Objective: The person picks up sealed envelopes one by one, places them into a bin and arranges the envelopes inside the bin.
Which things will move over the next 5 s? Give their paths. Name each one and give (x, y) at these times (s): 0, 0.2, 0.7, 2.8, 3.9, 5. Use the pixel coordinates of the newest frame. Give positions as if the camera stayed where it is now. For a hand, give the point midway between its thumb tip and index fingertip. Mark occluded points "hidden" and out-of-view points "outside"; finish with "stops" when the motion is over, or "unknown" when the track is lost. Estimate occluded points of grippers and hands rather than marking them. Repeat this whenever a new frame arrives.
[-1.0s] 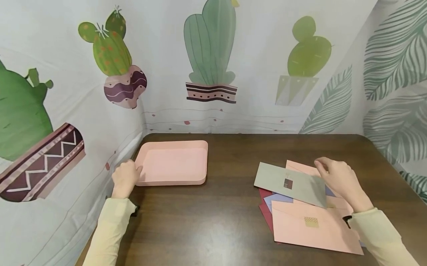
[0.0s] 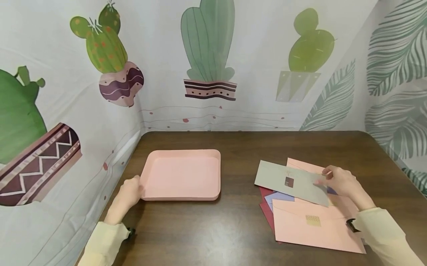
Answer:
pink plastic tray: (181, 174) (188, 179) (197, 187) (209, 201) stops
gray-green envelope: (292, 183) (292, 182) (291, 182) (295, 179) (283, 182) (265, 188)
left hand: (137, 185) (143, 189) (149, 196) (160, 205) stops
right hand: (312, 178) (312, 179) (313, 180) (316, 174) (306, 172) (290, 175)

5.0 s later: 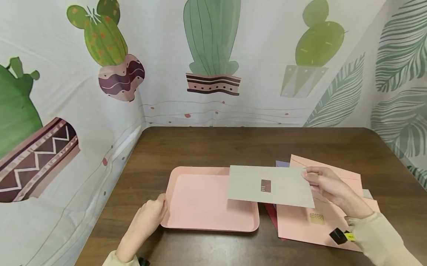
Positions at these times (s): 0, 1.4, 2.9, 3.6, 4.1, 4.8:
gray-green envelope: (269, 185) (242, 193) (221, 193) (216, 193) stops
right hand: (295, 172) (267, 177) (245, 176) (241, 174) (253, 171) (307, 189)

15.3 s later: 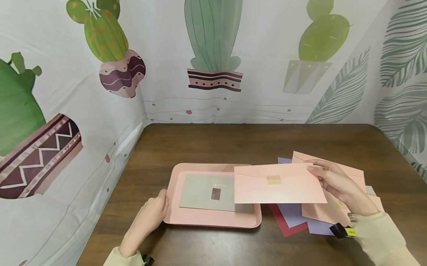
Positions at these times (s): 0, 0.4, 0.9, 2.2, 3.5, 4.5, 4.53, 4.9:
pink envelope with gold seal: (278, 183) (273, 181) (264, 182) (248, 186) (234, 187) (221, 187) (220, 187) (217, 187)
right hand: (299, 166) (295, 165) (288, 164) (270, 167) (257, 170) (245, 172) stops

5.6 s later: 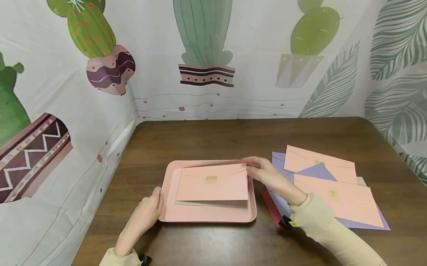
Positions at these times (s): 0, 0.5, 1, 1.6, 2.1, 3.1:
right hand: (239, 165) (238, 166) (254, 162) (275, 168) (298, 179) (355, 195)

